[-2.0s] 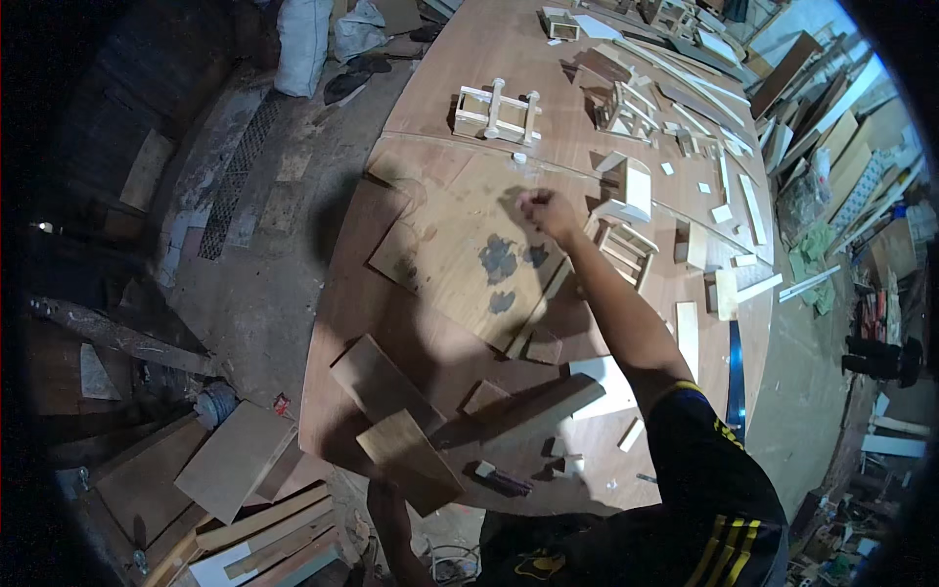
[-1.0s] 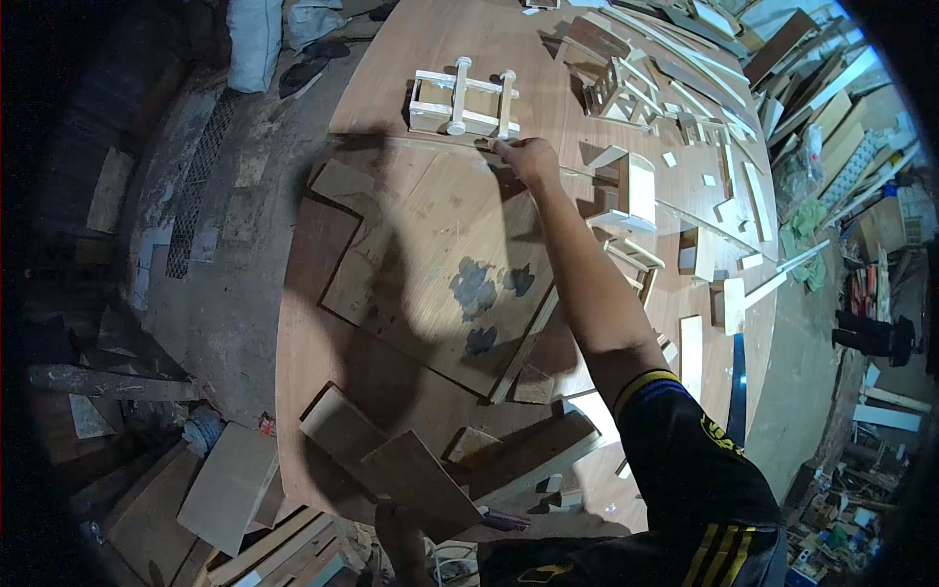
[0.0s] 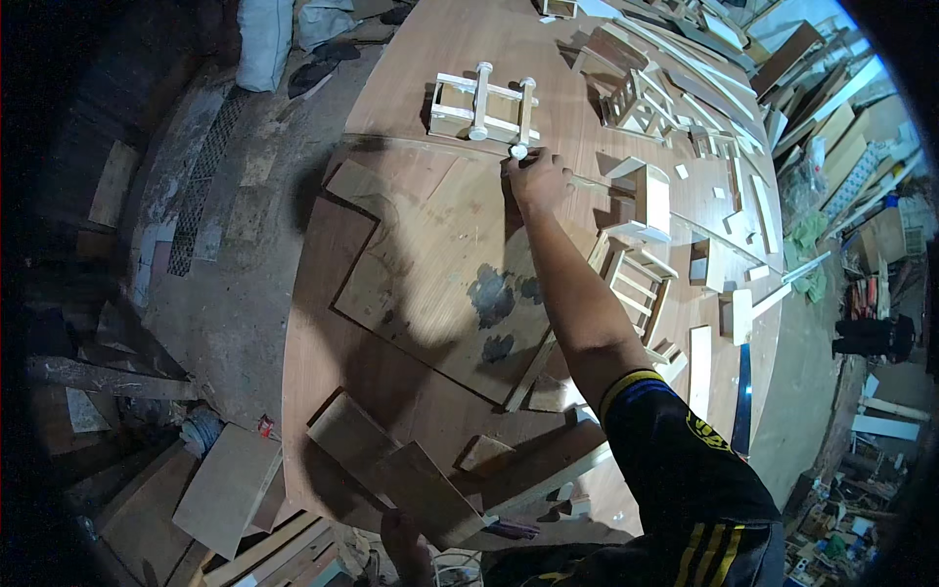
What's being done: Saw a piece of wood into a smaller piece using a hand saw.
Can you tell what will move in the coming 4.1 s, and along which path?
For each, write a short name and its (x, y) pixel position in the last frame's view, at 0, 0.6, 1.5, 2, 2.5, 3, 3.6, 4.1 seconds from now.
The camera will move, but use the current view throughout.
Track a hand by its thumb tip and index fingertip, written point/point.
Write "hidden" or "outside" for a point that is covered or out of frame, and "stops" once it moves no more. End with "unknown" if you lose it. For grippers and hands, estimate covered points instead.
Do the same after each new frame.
thin rectangular plywood piece: (430, 496) (426, 493) (425, 494) (448, 496) (625, 559) (782, 506) (741, 352) (715, 309)
small pale wooden wheel: (518, 151) (524, 155) (530, 147) (565, 150) hidden hidden hidden hidden
left hand: (404, 517)/(396, 506) (410, 520)/(397, 502) (409, 518)/(399, 505) (428, 523)/(428, 522) (597, 575)/(589, 568) (684, 573)/(683, 562) (644, 531)/(644, 522) (595, 515)/(596, 509)
right hand: (512, 163)/(536, 156) (518, 153)/(533, 161) (525, 145)/(530, 159) (683, 172)/(661, 163) (652, 569)/(649, 559) (784, 516)/(782, 505) (754, 360)/(753, 350) (728, 315)/(728, 309)

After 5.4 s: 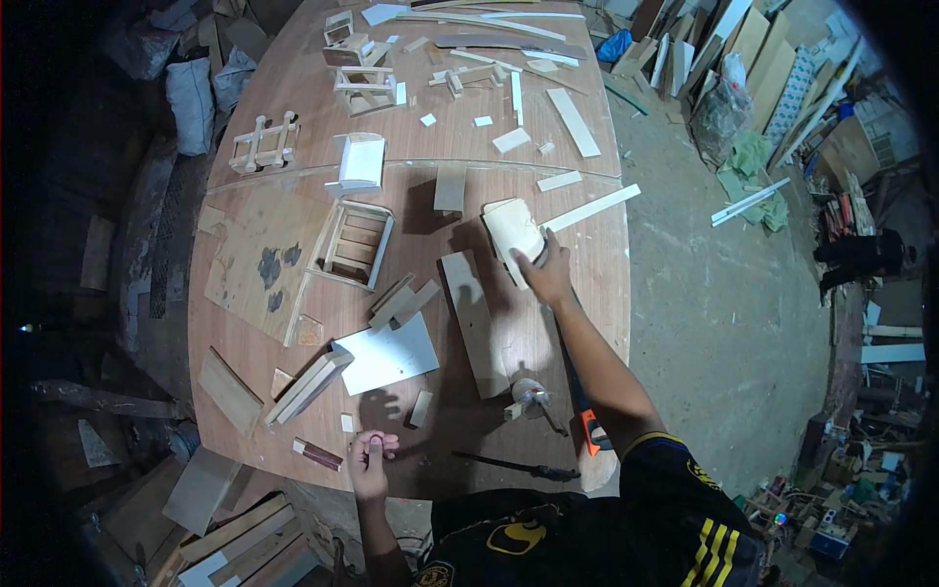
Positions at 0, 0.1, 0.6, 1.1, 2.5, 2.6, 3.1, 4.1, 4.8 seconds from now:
thin rectangular plywood piece: (516, 239) (511, 232) (510, 229) (509, 227) (567, 504) (564, 533) (550, 547) (508, 253) (510, 242)
left hand: (373, 437)/(380, 435) (373, 437)/(380, 434) (378, 433)/(384, 431) (376, 435)/(383, 433) (547, 516)/(551, 490) (542, 540)/(546, 520) (528, 562)/(531, 548) (485, 249)/(482, 250) (482, 221)/(476, 212)
right hand: (520, 255)/(547, 232) (510, 261)/(548, 229) (505, 262)/(545, 228) (500, 260)/(541, 228) (601, 513)/(583, 499) (598, 540)/(583, 530) (578, 557)/(575, 531) (507, 320)/(543, 264) (511, 291)/(553, 251)

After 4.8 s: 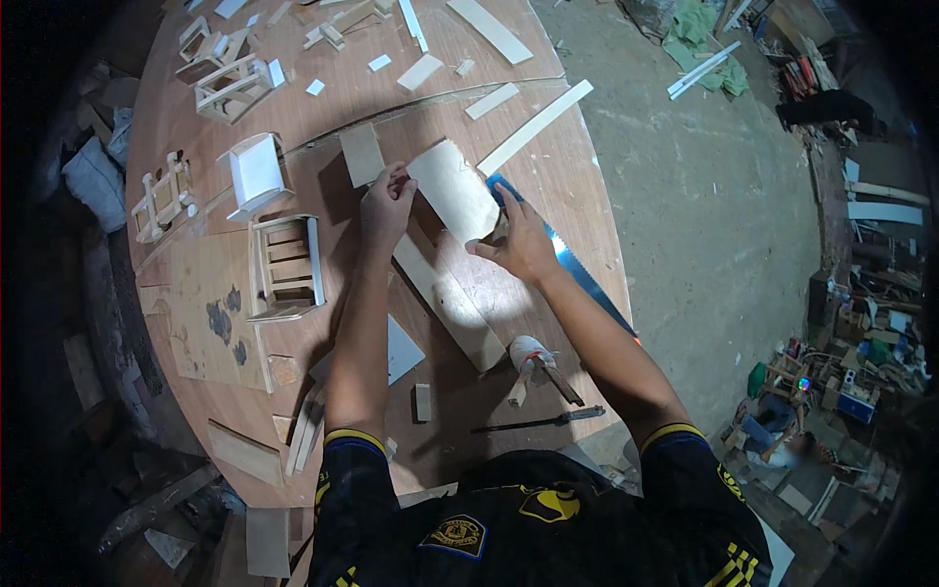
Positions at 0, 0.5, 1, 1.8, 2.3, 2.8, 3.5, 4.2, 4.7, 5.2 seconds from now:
thin rectangular plywood piece: (453, 192) (446, 193) (449, 191) (452, 183) (479, 244) (483, 191) (463, 182) (461, 182) stops
left hand: (413, 180)/(403, 171) (411, 174)/(404, 162) (413, 171)/(407, 160) (416, 168)/(408, 160) (424, 206)/(430, 201) (459, 228)/(467, 227) (438, 223)/(444, 223) (447, 201)/(446, 200) (438, 217)/(447, 215) (434, 220)/(446, 220)
right hand: (473, 249)/(507, 186) (460, 255)/(492, 189) (457, 252)/(490, 184) (447, 230)/(495, 186) (525, 245)/(503, 188) (489, 225)/(483, 184) (470, 232)/(492, 178) (462, 234)/(487, 179) (459, 223)/(505, 175) (458, 218)/(505, 175)

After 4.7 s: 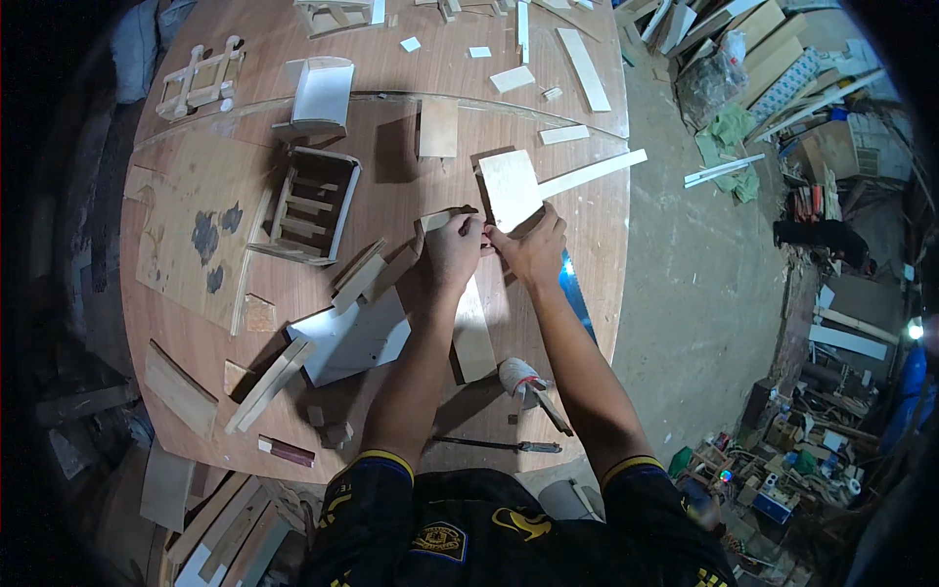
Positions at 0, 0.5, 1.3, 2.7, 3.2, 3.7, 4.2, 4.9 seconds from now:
thin rectangular plywood piece: (512, 189) (513, 187) (512, 189) (507, 207) (507, 207) (505, 206) (506, 206) (610, 324)
left hand: (477, 218)/(483, 220) (472, 219)/(480, 223) (482, 168)/(474, 158) (476, 166)/(471, 161) (479, 162)/(472, 155) (479, 162)/(471, 157) (477, 162)/(471, 157) (574, 366)/(608, 359)
right hand: (494, 231)/(551, 204) (495, 226)/(552, 204) (493, 229)/(554, 208) (537, 226)/(531, 224) (531, 228)/(528, 226) (532, 227)/(527, 226) (533, 227)/(527, 227) (645, 361)/(660, 352)

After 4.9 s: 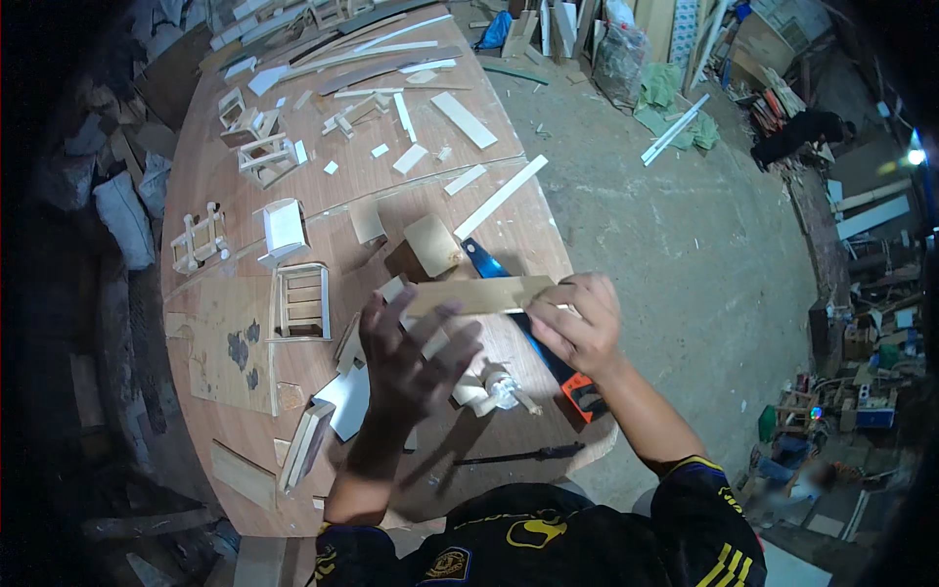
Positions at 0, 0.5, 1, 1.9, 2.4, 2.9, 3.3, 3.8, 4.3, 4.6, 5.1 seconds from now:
thin rectangular plywood piece: (478, 296) (583, 481) (606, 523) (576, 513) (539, 469) (580, 387) (587, 375) (592, 384) (588, 378) stops
hand saw with orange handle: (540, 340) (540, 340) (540, 340) (540, 333) (545, 334) (676, 407) (687, 376) (664, 369) (643, 376) (645, 380) (640, 387)
left hand: (455, 335)/(454, 315) (580, 481)/(578, 474) (614, 518)/(607, 512) (565, 507)/(560, 503) (528, 462)/(520, 459) (579, 375)/(574, 371) (584, 365)/(578, 357) (587, 373)/(584, 362) (587, 365)/(579, 359) (579, 362)/(573, 356) (581, 366)/(572, 358)
right hand: (536, 314)/(534, 300) (597, 474)/(594, 466) (614, 508)/(610, 502) (593, 398)/(583, 385) (584, 398)/(583, 388) (672, 451)/(675, 446) (688, 434)/(690, 430) (676, 427)/(680, 423) (653, 428)/(658, 424) (652, 432)/(657, 424) (645, 433)/(652, 423)

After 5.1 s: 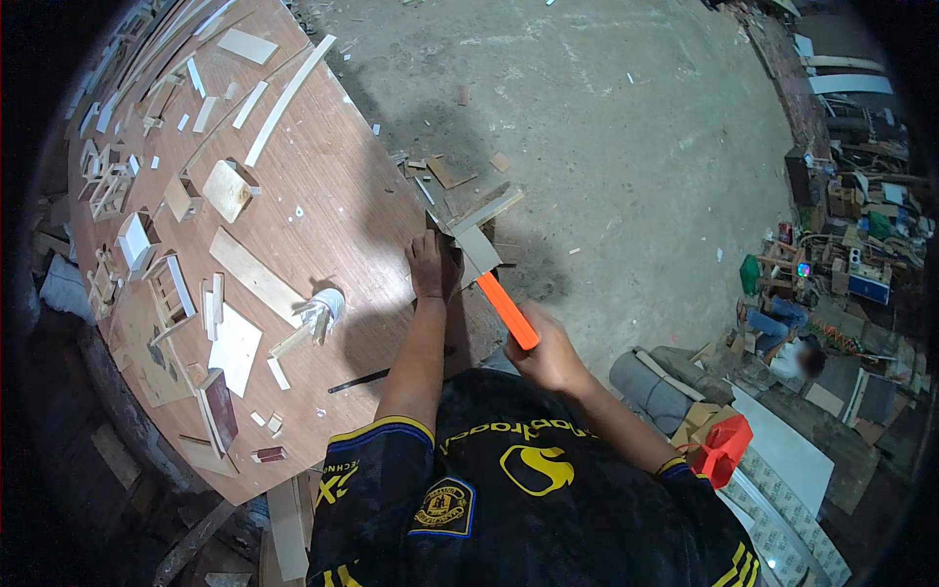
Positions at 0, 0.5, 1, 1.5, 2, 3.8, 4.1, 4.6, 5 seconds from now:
hand saw with orange handle: (483, 279) (484, 273) (495, 302) (553, 376) (547, 354) (556, 358) (546, 351) (539, 351) (546, 339)
left hand: (452, 247)/(439, 241) (457, 251)/(443, 241) (452, 248)/(442, 239) (447, 245)/(441, 236) (437, 236)/(429, 226) (438, 242)/(427, 212) (453, 241)/(430, 209) (436, 238)/(426, 205) (444, 235)/(426, 206)
right hand: (509, 340)/(517, 325) (499, 328)/(507, 310) (514, 361)/(530, 353) (572, 447)/(587, 429) (580, 439)/(600, 426) (579, 461)/(595, 443) (586, 453)/(596, 447) (566, 451)/(586, 438) (594, 438)/(605, 436)

